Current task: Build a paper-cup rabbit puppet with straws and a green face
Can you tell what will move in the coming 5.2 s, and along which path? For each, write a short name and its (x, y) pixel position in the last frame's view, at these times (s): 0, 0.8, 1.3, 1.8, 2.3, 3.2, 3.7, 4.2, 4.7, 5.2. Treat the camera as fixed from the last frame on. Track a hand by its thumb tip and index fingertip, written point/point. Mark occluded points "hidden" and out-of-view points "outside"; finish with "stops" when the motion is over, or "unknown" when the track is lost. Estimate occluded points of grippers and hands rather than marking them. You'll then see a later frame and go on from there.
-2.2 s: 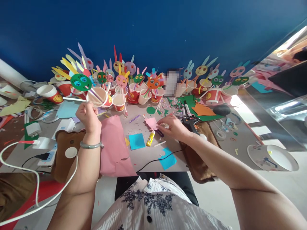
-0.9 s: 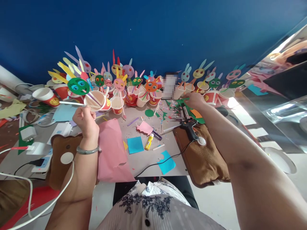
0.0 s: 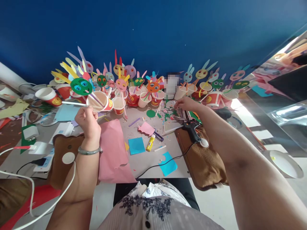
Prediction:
brown hot-water bag with white cap: (204, 158) (204, 158) (204, 158) (204, 158) (204, 158) (204, 158) (204, 158) (204, 158) (208, 161) (218, 162)
right hand: (179, 106)/(175, 107) (167, 111)/(166, 111) (170, 109)/(170, 109) (180, 103)/(177, 101) (181, 97)/(180, 95) (181, 103)/(183, 102) (177, 114)/(176, 111) (215, 129)/(211, 128) (209, 134)/(214, 139) (233, 139)/(232, 143)

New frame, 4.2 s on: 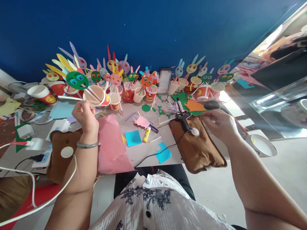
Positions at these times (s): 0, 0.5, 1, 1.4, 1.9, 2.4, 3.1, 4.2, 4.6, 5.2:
brown hot-water bag with white cap: (197, 144) (196, 144) (205, 145) (204, 144) stops
right hand: (203, 118)/(200, 117) (200, 124)/(204, 128) (220, 127)/(220, 130) (216, 127)/(217, 128) (167, 143)/(163, 141) (169, 133)/(166, 132) (165, 106)/(168, 100) unknown

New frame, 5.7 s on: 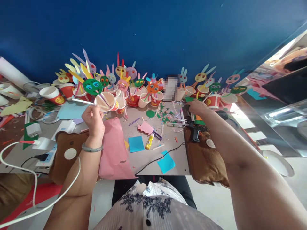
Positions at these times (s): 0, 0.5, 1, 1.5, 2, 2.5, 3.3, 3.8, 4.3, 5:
right hand: (189, 108)/(186, 105) (179, 111)/(177, 109) (175, 118)/(177, 116) (178, 116)/(180, 115) (171, 113)/(172, 114) (172, 110)/(170, 109) (167, 116)/(164, 113) (163, 114)/(165, 109) (167, 111)/(168, 112) (167, 112)/(166, 112)

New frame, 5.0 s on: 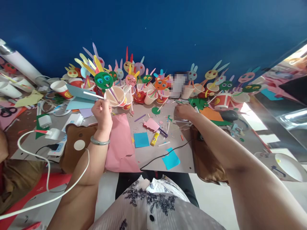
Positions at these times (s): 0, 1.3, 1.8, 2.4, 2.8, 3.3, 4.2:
green-faced paper-cup rabbit puppet: (112, 93) (113, 93) (113, 93) (116, 94) (116, 94) stops
small pink paper scrap: (152, 125) (152, 125) (151, 125) (168, 116) (171, 111) (170, 114) (170, 114)
right hand: (174, 110)/(173, 110) (171, 117)/(170, 120) (151, 131)/(154, 125) (169, 116)/(168, 117) (170, 111)/(175, 112) (166, 118)/(167, 118) (163, 117)/(164, 120)

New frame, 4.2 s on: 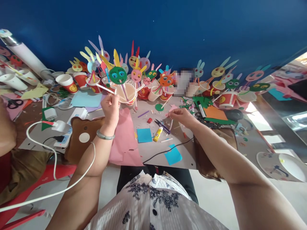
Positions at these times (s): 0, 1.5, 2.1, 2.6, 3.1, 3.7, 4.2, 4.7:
green-faced paper-cup rabbit puppet: (124, 89) (142, 106) (143, 110) (144, 111) (138, 105) (143, 108) (152, 114) (159, 118)
yellow glue tube: (158, 134) (168, 129) stops
left hand: (117, 94)/(114, 104) (134, 109)/(128, 115) (136, 112)/(129, 116) (137, 113)/(131, 116) (132, 110)/(125, 112) (136, 113)/(130, 115) (147, 115)/(137, 121) (150, 121)/(140, 126)
right hand: (167, 114)/(167, 117) (162, 118)/(163, 121) (164, 108)/(164, 109) (165, 108)/(167, 108) (174, 107)/(174, 109) (161, 123)/(159, 124) (161, 151)/(158, 153) (169, 165)/(165, 166)

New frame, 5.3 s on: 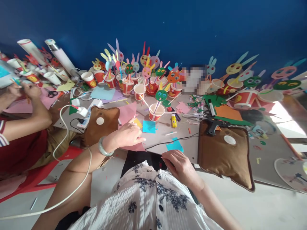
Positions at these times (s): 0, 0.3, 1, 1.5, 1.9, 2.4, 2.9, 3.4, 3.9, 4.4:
green-faced paper-cup rabbit puppet: (157, 107) (157, 107) (157, 107) (157, 107) (157, 107) (157, 107) (157, 107) (172, 107) (169, 109) (158, 110)
large pink paper sheet: (130, 125) (125, 127) (121, 127) (121, 126) (129, 124) stops
left hand: (144, 137)/(134, 140) (131, 138)/(122, 141) (125, 134)/(124, 134) (126, 134)/(125, 130) (135, 135)/(136, 120) (143, 138)/(138, 136) (151, 116)/(154, 104) (170, 111)/(176, 103) (166, 109)/(170, 109) (160, 113)/(160, 116)
right hand: (165, 159)/(162, 159) (165, 159)/(162, 159) (163, 158)/(161, 158) (164, 156)/(162, 156) (164, 156)/(161, 156) (164, 156)/(161, 156) (170, 152)/(168, 152) (170, 154)/(168, 154) (170, 154)/(168, 155) (167, 154)/(165, 154)

